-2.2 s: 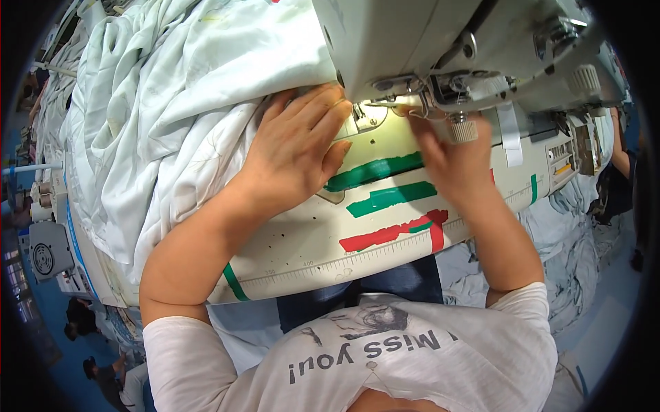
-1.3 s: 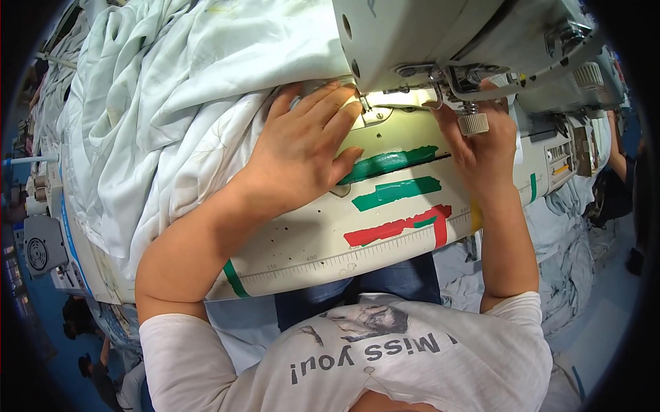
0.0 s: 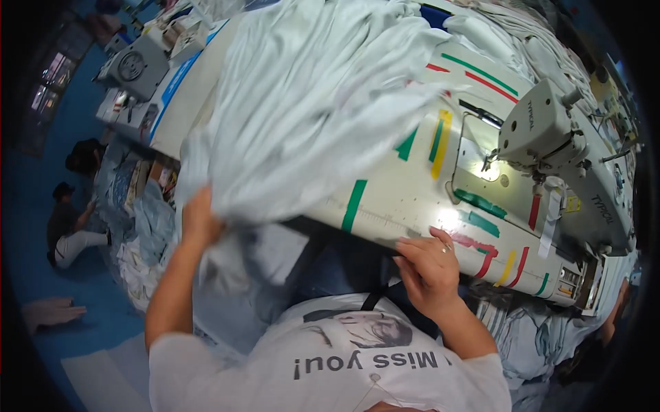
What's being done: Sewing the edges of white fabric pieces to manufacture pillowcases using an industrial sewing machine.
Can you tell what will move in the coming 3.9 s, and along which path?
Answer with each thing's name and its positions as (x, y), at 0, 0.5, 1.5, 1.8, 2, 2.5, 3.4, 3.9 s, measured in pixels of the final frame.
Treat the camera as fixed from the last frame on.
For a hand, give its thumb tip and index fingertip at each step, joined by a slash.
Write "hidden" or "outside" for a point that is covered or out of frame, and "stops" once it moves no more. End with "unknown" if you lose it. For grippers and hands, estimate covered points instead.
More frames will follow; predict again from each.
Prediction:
white fabric pillowcase piece: (299, 113) (234, 351) hidden hidden hidden hidden hidden hidden
white fabric pillowcase piece with floral trim: (276, 252) (276, 252) (241, 271) (251, 271) (254, 267) (252, 268) (208, 277) (206, 299)
left hand: (220, 212)/(215, 189) (232, 350)/(229, 334) (270, 282)/(266, 280) (267, 263)/(264, 254) (250, 253)/(245, 246) (253, 246)/(250, 246) (235, 261)/(230, 260) (217, 307)/(216, 308)
right hand: (403, 260)/(402, 248) (348, 286)/(339, 284) (353, 283)/(345, 276) (353, 286)/(346, 278) (353, 284)/(345, 279) (352, 286)/(345, 280) (239, 257)/(241, 247) (276, 246)/(282, 247)

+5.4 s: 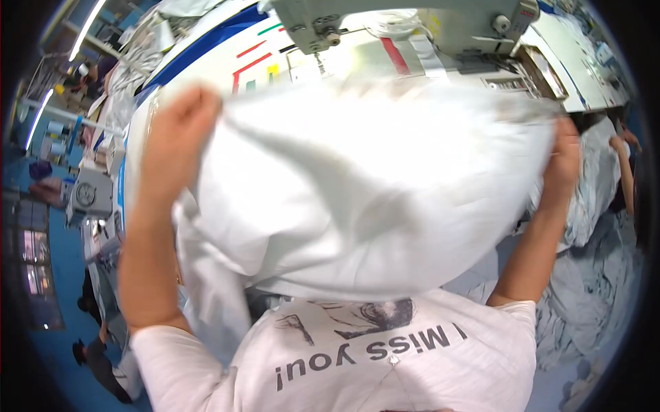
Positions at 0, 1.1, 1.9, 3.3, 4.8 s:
white fabric pillowcase piece with floral trim: (361, 191) (289, 186) (283, 204) (285, 202) (330, 152)
left hand: (205, 99)/(209, 108) (223, 181)/(221, 185) (237, 187)/(232, 180) (235, 175)/(233, 175) (318, 98)/(315, 96)
right hand: (564, 130)/(560, 126) (420, 131)/(432, 129) (431, 129)/(443, 130) (431, 128)/(443, 131) (347, 95)/(352, 98)

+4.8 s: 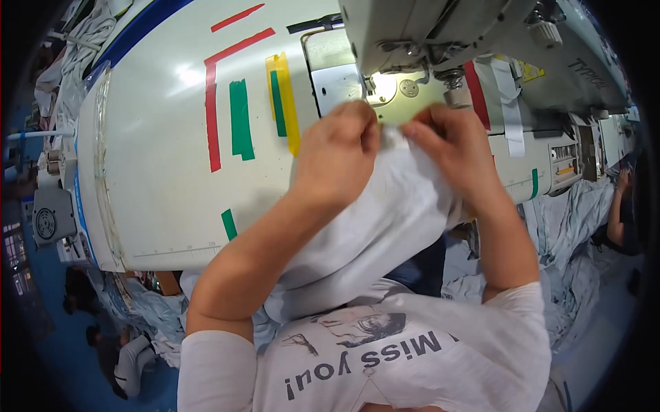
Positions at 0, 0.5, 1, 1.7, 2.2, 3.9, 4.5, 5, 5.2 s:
white fabric pillowcase piece with floral trim: (376, 221) (378, 194) (379, 197) (384, 198) (386, 194) (201, 157) (272, 167) (253, 153) (245, 160)
left hand: (368, 131)/(364, 127) (359, 89)/(352, 88) (349, 87)/(344, 85) (381, 163)/(382, 108) (377, 157)/(385, 102) unknown
right hand: (408, 133)/(412, 136) (412, 100)/(419, 96) (417, 96)/(421, 90) (433, 76)/(444, 69) (423, 97)/(431, 93) (464, 250)/(457, 244) (410, 267)/(399, 264) (376, 288)/(370, 287) (376, 288)/(369, 285)

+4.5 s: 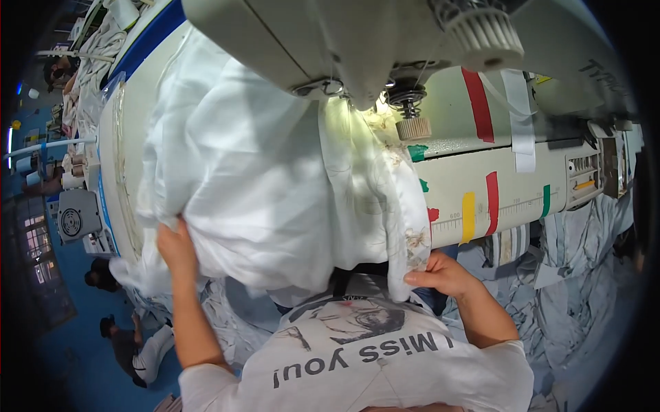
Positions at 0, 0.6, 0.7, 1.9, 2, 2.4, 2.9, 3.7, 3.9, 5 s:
white fabric pillowcase piece with floral trim: (273, 180) (237, 183) (248, 174) (245, 171) (253, 171) (242, 177) (231, 168) (256, 217) (251, 210) (270, 162)
left hand: (179, 216)/(169, 218) outside (197, 156)/(169, 114) (137, 199)/(136, 189) (177, 178)/(175, 159) (358, 206)/(365, 166) (347, 178)/(356, 136) (369, 286)/(374, 280) (376, 297)/(379, 289) (326, 30)/(332, 17)
right hand: (407, 281)/(398, 277) (371, 299)/(367, 297) (372, 299)/(367, 295) (371, 302)/(366, 297) (376, 301)/(372, 296) (396, 309)/(393, 305) (391, 286)/(392, 286) (390, 287)/(390, 265) (388, 286)/(393, 279) (398, 271)/(388, 263)

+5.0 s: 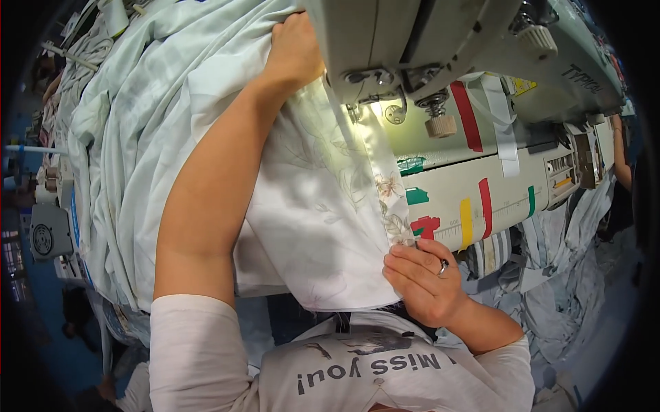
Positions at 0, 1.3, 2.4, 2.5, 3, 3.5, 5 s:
white fabric pillowcase piece with floral trim: (263, 175) (243, 156) (207, 123) (200, 114) (191, 89) (185, 100) (219, 174)
left hand: (319, 48)/(326, 35) (324, 93)/(332, 75) (327, 220)/(353, 170) (324, 205)/(347, 152) (313, 168)/(329, 118) (304, 160)/(318, 105) (246, 232)/(250, 203)
right hand: (400, 282)/(390, 274) (395, 230)/(380, 215) (374, 206)/(365, 182) (371, 196)/(359, 168) (365, 189)/(358, 150) (365, 185)/(359, 145) (372, 321)/(361, 315)

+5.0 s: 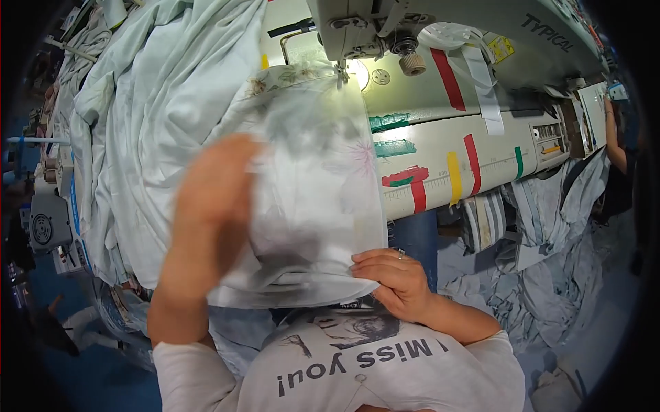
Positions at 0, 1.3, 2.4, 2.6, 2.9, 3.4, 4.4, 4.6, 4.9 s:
white fabric pillowcase piece with floral trim: (222, 129) (223, 133) (229, 114) (230, 112) (225, 115) (213, 113) (210, 124) stops
narrow white ribbon strip: hidden (425, 165) (383, 82) (385, 82) (372, 81) (372, 82) (365, 68) (371, 67) (378, 85)
left hand: (244, 186)/(249, 156) (414, 174)/(416, 156) (318, 95)/(318, 84) (312, 101)/(320, 83) (321, 104)/(326, 93) (334, 125)/(342, 93) (340, 131)/(350, 86) (341, 133)/(352, 88) (344, 154)/(358, 107)
right hand: (369, 281)/(357, 274) (453, 175)/(448, 163) (393, 118)/(395, 90) (394, 116)/(395, 90) (394, 117)/(395, 89) (401, 118)/(397, 95) (404, 71)/(405, 52) (411, 64)/(420, 52) (403, 72)/(411, 61)

